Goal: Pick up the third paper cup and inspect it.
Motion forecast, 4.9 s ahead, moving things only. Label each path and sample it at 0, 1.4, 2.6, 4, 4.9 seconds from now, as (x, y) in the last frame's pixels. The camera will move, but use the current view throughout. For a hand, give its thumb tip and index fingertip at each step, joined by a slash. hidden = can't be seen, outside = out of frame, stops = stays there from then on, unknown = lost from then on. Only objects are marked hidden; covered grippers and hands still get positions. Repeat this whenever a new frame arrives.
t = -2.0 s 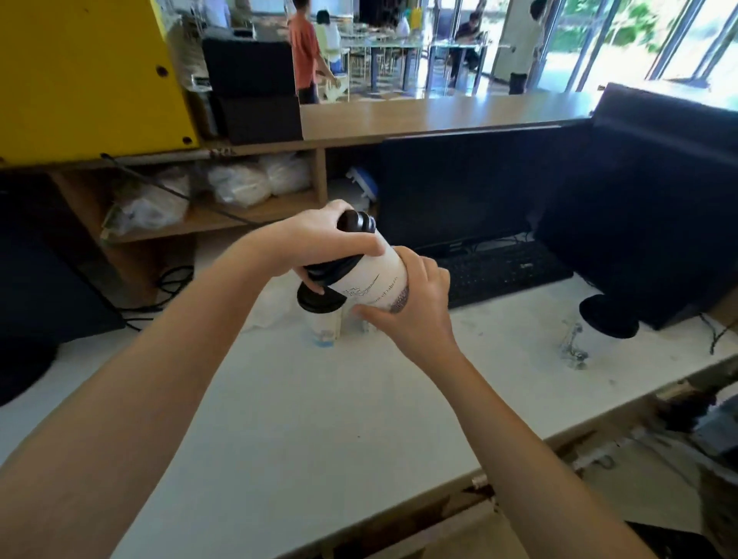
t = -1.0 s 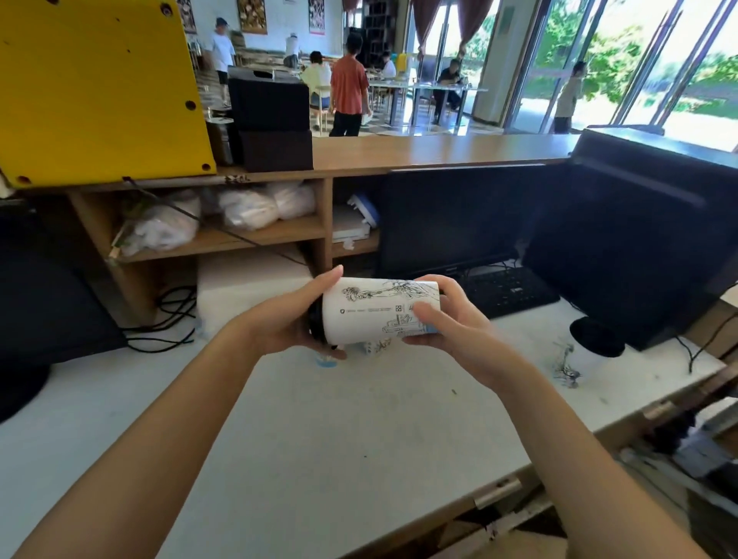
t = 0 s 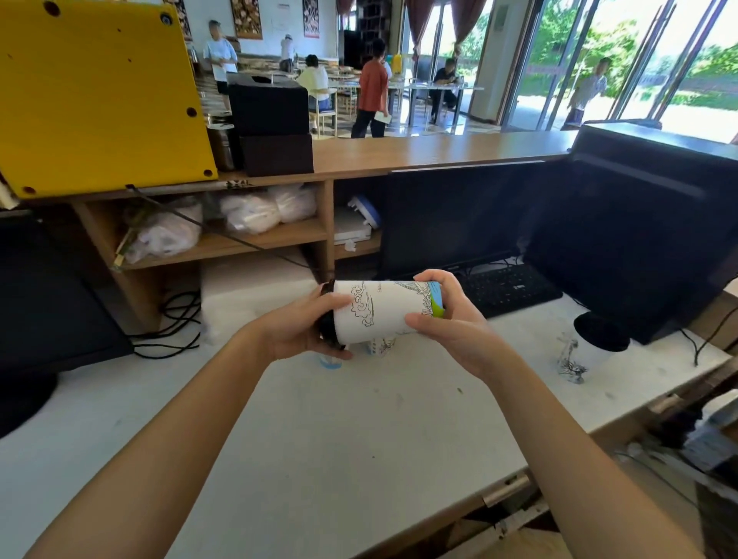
white paper cup with black lid: (379, 311) (404, 230) (389, 195) (446, 288) (434, 323)
left hand: (358, 298)/(361, 295) (410, 269)/(390, 244) (373, 203)/(375, 197) (466, 292)/(434, 274) (445, 338)/(417, 340)
right hand: (401, 320)/(409, 281) (401, 209)/(414, 195) (408, 212)/(425, 180) (442, 310)/(447, 282) (443, 342)/(438, 319)

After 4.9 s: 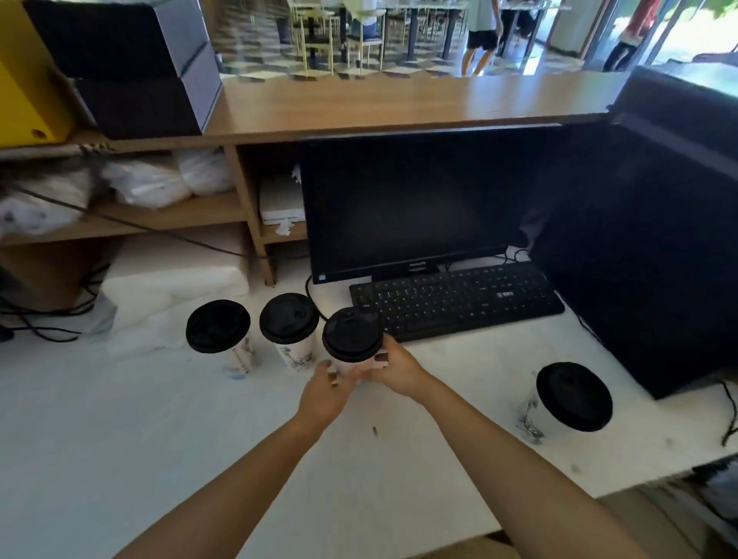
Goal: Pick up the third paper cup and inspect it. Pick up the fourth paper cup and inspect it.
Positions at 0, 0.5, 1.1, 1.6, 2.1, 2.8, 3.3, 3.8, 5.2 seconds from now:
white paper cup with black lid: (564, 405) (564, 405) (555, 393) (400, 402) (226, 445) (226, 448) (193, 480) (204, 474) (198, 496)
left hand: (360, 366)/(336, 359) (505, 387)/(490, 374) (522, 408)/(534, 371) (373, 427)/(396, 377) (215, 453)/(236, 410) (225, 391)/(248, 393) (221, 364)/(223, 388) (223, 401)/(234, 415) (258, 428)/(279, 395)
right hand: (355, 373)/(365, 336) (523, 459)/(524, 462) (544, 429)/(553, 377) (394, 439)/(409, 374) (221, 482)/(253, 416) (253, 395)/(247, 398) (236, 461)/(251, 453) (240, 410)/(226, 429) (182, 512)/(222, 448)

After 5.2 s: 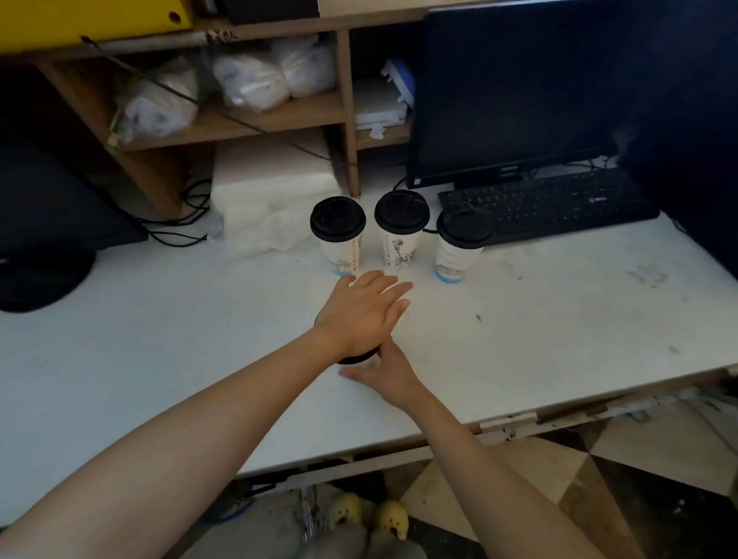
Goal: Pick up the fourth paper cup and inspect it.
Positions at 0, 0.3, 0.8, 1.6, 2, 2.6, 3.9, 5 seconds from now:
white paper cup with black lid: (359, 349) (359, 349) (345, 348) (350, 341) (385, 268) (402, 209) (401, 216) (414, 183)
left hand: (402, 298)/(410, 276) (400, 294)/(394, 262) (383, 304)/(389, 269) (381, 289)/(374, 268) (405, 193)/(401, 178) (376, 224)/(365, 146) (360, 198)/(371, 185) (367, 193)/(389, 191)
right hand: (337, 367)/(355, 325) (332, 362)/(361, 320) (335, 377)/(343, 323) (331, 368)/(346, 326) (373, 311)/(398, 268) (477, 175)/(426, 217) (430, 227)/(441, 202) (414, 138)/(462, 126)

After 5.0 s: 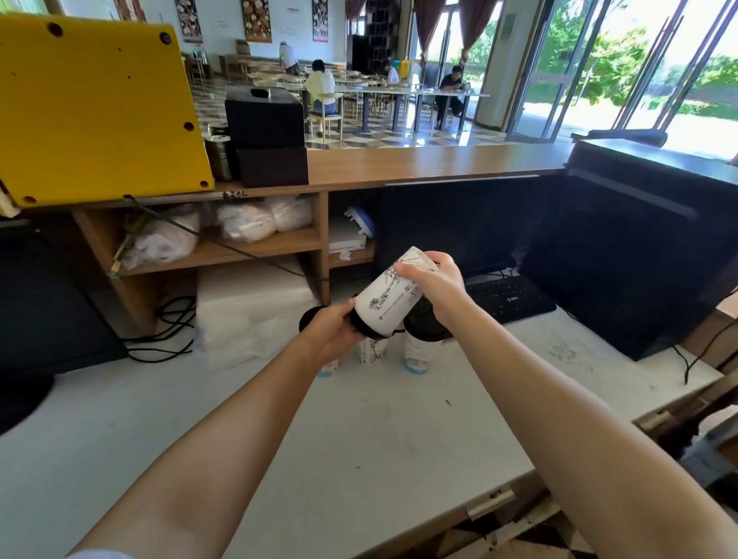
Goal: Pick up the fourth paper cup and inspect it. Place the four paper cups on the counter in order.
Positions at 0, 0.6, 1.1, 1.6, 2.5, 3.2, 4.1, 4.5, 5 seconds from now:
white paper cup with black lid: (392, 294) (384, 254) (394, 222) (395, 240) (387, 280) (400, 210) (401, 198) (410, 200) (411, 200)
left hand: (356, 303)/(371, 300) (363, 284)/(364, 274) (370, 262)/(370, 246) (355, 247)/(391, 264) (386, 260)/(369, 237) (404, 219)/(400, 202) (418, 212)/(401, 183) (423, 213)/(409, 183) (422, 209)/(408, 190)
right hand: (393, 265)/(420, 255) (366, 235)/(387, 199) (368, 205)/(387, 162) (406, 219)/(425, 198) (392, 320)/(404, 290) (385, 237)/(408, 209) (388, 220)/(413, 197) (430, 283)/(444, 245) (422, 358)/(430, 326)

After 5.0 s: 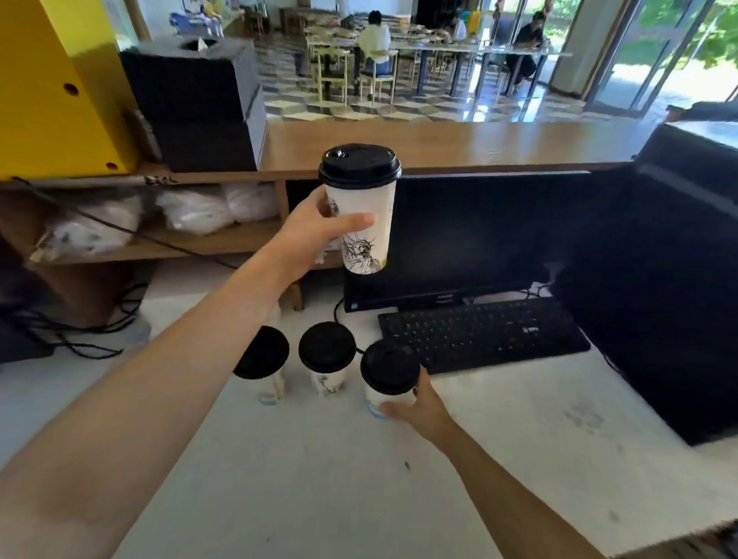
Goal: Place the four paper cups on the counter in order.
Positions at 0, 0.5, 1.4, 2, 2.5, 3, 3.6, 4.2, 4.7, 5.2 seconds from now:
white paper cup with black lid: (390, 378) (409, 328) (371, 91) (377, 105) (375, 94) stops
white paper cup with black lid: (361, 209) (334, 164) (300, 92) (299, 107) stops
white paper cup with black lid: (264, 364) (264, 364) (264, 364) (264, 364) (264, 364) (264, 364) (267, 361) (285, 292) (377, 173) (475, 48)
white paper cup with black lid: (327, 357) (327, 357) (327, 357) (327, 357) (327, 357) (327, 357) (333, 354) (384, 297) (460, 171) (566, 54)
left hand: (376, 224)/(363, 193) (347, 177)/(336, 147) (320, 97)/(307, 75) (319, 112)/(291, 103) (311, 147)/(301, 138) (206, 360)/(209, 326) (281, 379)/(252, 343) (292, 293)/(288, 269) (392, 147)/(375, 136) (507, 27)/(470, 29)
right hand: (378, 408)/(402, 362) (400, 357)/(409, 311) (360, 100)/(374, 85) (367, 113)/(384, 105) (381, 148)/(385, 126) (366, 346)/(384, 310) (305, 374)/(345, 339) (400, 276)/(373, 274) (441, 164)/(454, 148) (547, 62)/(577, 31)

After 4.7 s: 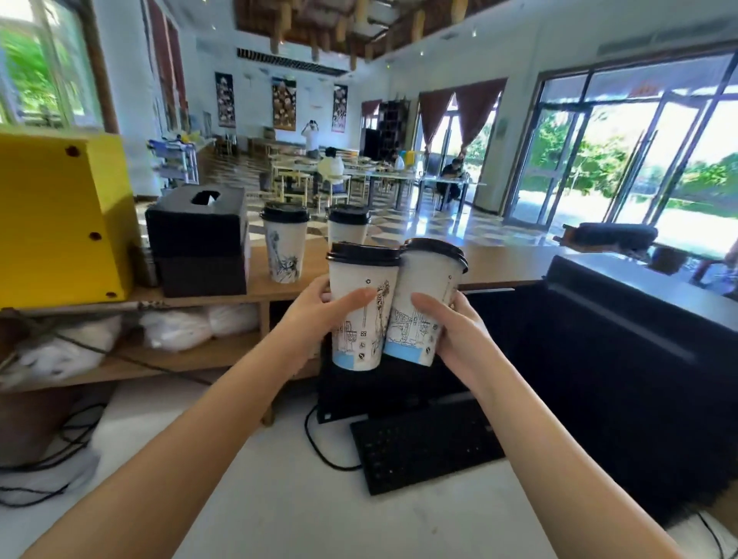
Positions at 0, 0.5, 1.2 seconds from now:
white paper cup with black lid: (361, 307) (423, 211) (400, 242)
white paper cup with black lid: (422, 302) (484, 215) (447, 245)
left hand: (374, 291)/(357, 277) (442, 203)/(417, 198) (415, 238)/(383, 232)
right hand: (409, 301)/(416, 284) (472, 222)/(487, 202) (436, 254)/(452, 236)

